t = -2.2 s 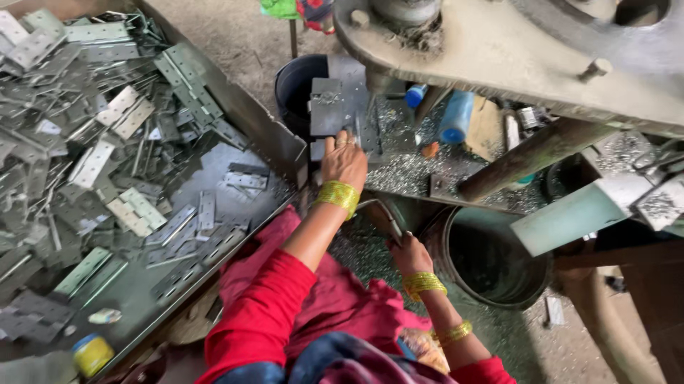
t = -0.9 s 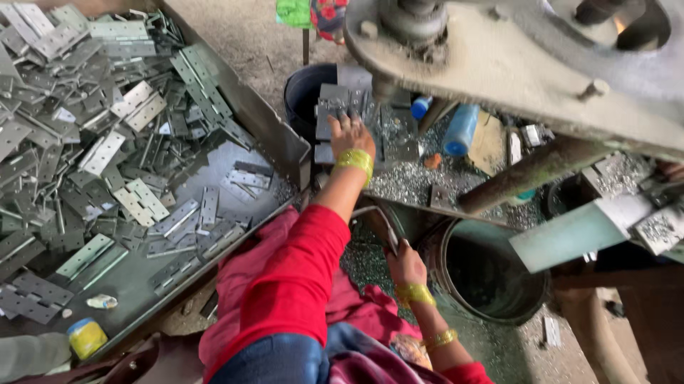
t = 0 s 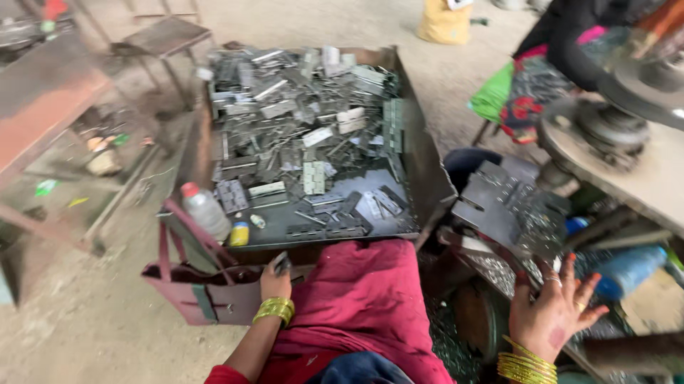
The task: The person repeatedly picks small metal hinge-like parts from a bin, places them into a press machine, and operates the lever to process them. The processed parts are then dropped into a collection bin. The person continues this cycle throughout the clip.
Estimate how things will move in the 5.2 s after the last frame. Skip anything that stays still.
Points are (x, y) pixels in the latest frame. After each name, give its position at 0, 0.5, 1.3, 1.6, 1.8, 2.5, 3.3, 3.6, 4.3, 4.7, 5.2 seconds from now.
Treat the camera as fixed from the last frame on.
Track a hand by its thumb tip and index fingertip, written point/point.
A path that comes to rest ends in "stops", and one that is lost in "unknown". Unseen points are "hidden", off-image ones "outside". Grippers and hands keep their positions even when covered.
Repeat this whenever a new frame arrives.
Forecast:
press lever handle: (507, 257) (507, 257) (507, 257) (507, 257) (507, 257) (507, 257) (512, 313) (506, 301) (508, 309) (511, 317) (501, 317)
steel hinge: (281, 263) (262, 284) (262, 293) (274, 295) (285, 287) (373, 266) (504, 234) (502, 229) (514, 217) (518, 216) (519, 207)
left hand: (290, 263)/(285, 257) (270, 279)/(256, 284) (269, 297)/(257, 292) (278, 300)/(269, 294) (289, 289)/(280, 281) (399, 229)/(394, 212) (511, 256)/(513, 240) (498, 254)/(493, 255) (504, 245)/(502, 240) (506, 242)/(509, 230) (509, 237)/(509, 227)
right hand: (521, 277)/(538, 262) (530, 261)/(527, 245) (547, 269)/(538, 254) (551, 283)/(543, 269) (551, 289)/(546, 273) (569, 307)/(563, 297) (520, 337)/(525, 319) (509, 333)/(523, 306) (500, 339)/(517, 331) (502, 348)/(514, 339) (500, 345)/(509, 349)

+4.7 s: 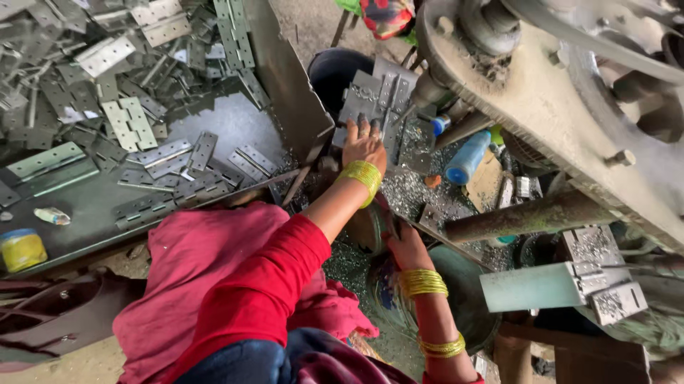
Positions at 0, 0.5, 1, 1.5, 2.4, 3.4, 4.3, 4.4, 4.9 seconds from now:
press lever handle: (388, 219) (380, 222) (375, 235) (385, 210) (399, 215) (382, 225) (383, 207) (390, 208) (392, 196)
steel hinge: (384, 121) (384, 111) (388, 102) hidden hidden hidden hidden hidden hidden
steel hinge: hidden hidden hidden (388, 163) (389, 128) (385, 115) (388, 97) stops
left hand: (376, 150)/(377, 136) (379, 145)/(377, 133) (382, 135)/(378, 123) (366, 166)/(375, 158) (390, 155)/(382, 154) (383, 142)/(379, 131) (327, 167)/(332, 159) (266, 163)/(263, 159) (211, 144)/(209, 143)
right hand: (382, 243)/(390, 232) (381, 242)/(387, 242) (371, 248)/(380, 243) (393, 222)/(403, 213) (394, 232)/(407, 223) (379, 243)/(388, 240) (395, 226)/(403, 214) (406, 212)/(415, 203) (404, 201)/(409, 198)

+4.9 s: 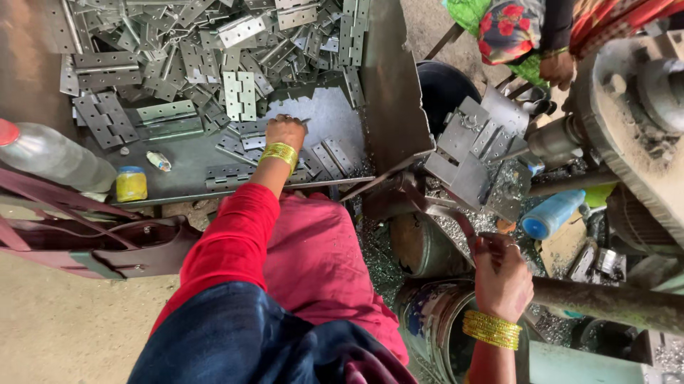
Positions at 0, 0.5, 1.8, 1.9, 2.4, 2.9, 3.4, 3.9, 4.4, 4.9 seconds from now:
press lever handle: (468, 231) (458, 254) (429, 257) (435, 251) (433, 249) (442, 245) (434, 248) (450, 239) (454, 243) (429, 261)
steel hinge: (289, 123) (479, 222) (469, 166) (476, 163) (478, 160) (487, 144) (490, 137) hidden hidden hidden
steel hinge: hidden hidden hidden hidden hidden hidden hidden (465, 177) (472, 164) (472, 162)
left hand: (298, 127)/(296, 125) (465, 230)/(469, 210) (456, 191)/(447, 190) (449, 194)/(442, 190) (460, 186)/(451, 185) (467, 168)/(462, 160) (470, 166)/(471, 150) (447, 190)/(456, 178) (462, 185)/(460, 179) (457, 186)/(449, 183)
right hand: (481, 241)/(486, 239) (454, 252)/(480, 229) (419, 271)/(430, 270) (426, 266)/(435, 266) (423, 269)/(428, 271) (432, 268)/(437, 271) (429, 272)/(438, 271) (461, 256)/(488, 245) (468, 253)/(483, 243) (418, 274)/(433, 259)

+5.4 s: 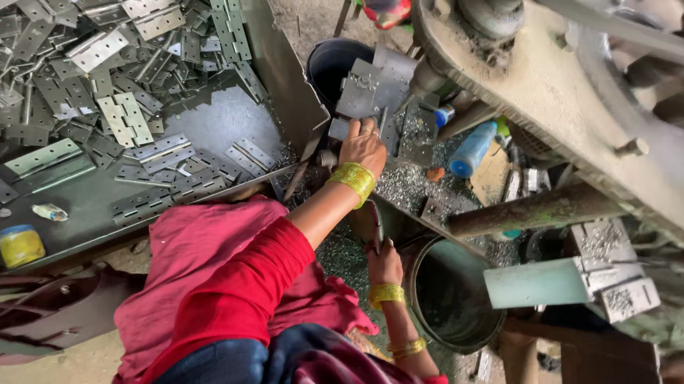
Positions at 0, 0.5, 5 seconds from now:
steel hinge: (383, 126) (380, 113) (396, 76)
left hand: (373, 153)/(367, 153) (382, 141)/(380, 137) (153, 168)/(127, 165)
right hand: (369, 241)/(380, 241) (372, 242)/(383, 243) (399, 154)/(401, 148)

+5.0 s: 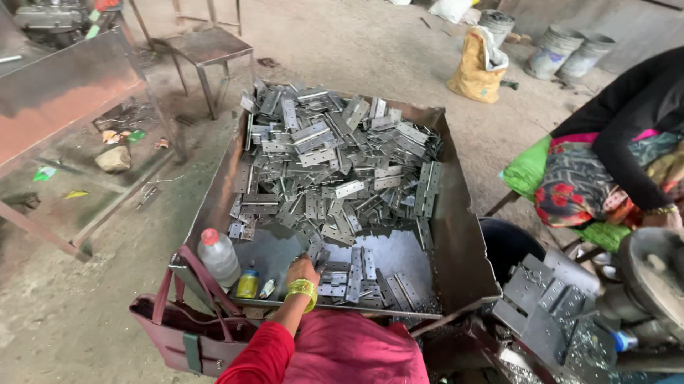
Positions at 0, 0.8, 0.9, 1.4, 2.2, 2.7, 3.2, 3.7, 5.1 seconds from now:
steel hinge: (317, 257) (458, 307) (510, 316) (536, 326) (539, 315) (552, 304) (556, 297) hidden hidden
steel hinge: hidden hidden hidden hidden hidden hidden hidden (547, 348) (551, 330)
left hand: (321, 267)/(307, 258) (446, 299)/(453, 289) (491, 328)/(501, 320) (522, 347)/(512, 345) (525, 342)/(521, 330) (534, 336)/(535, 320) (545, 326)/(543, 309) (517, 354)/(528, 350) (525, 355)/(515, 351)
right hand: (553, 363)/(557, 358) outside outside outside outside outside outside outside outside

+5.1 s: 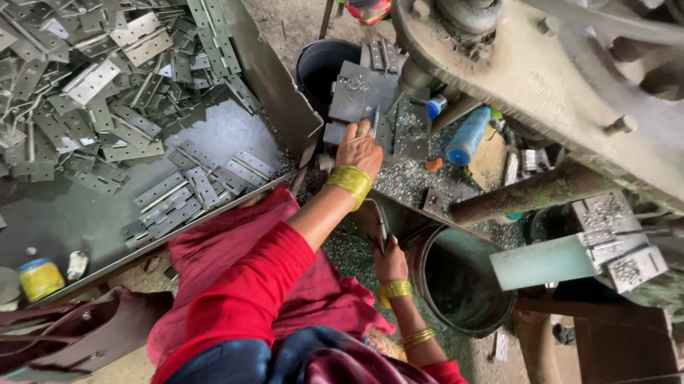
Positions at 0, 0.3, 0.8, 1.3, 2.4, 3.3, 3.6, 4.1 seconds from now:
press lever handle: (381, 227) (388, 206) (382, 223) (382, 226) (390, 195) (398, 232) (398, 232) (388, 207)
steel hinge: (375, 124) (378, 113) (376, 102) (378, 93) stops
steel hinge: hidden hidden hidden hidden (214, 171) (395, 180) (390, 192) (368, 138)
left hand: (371, 156)/(365, 158) (376, 145)/(371, 148) (369, 127)/(370, 116) (382, 118)/(374, 108) (223, 178)/(221, 175) (393, 191)/(383, 172) (384, 186)/(380, 171) (374, 162)/(359, 151)
right hand: (376, 242)/(390, 238) (385, 231)/(396, 228) (381, 239)/(394, 234) (377, 241)/(388, 236) (408, 192)/(412, 186) (387, 211)/(404, 185) (404, 206)/(403, 190) (388, 213)/(399, 200)

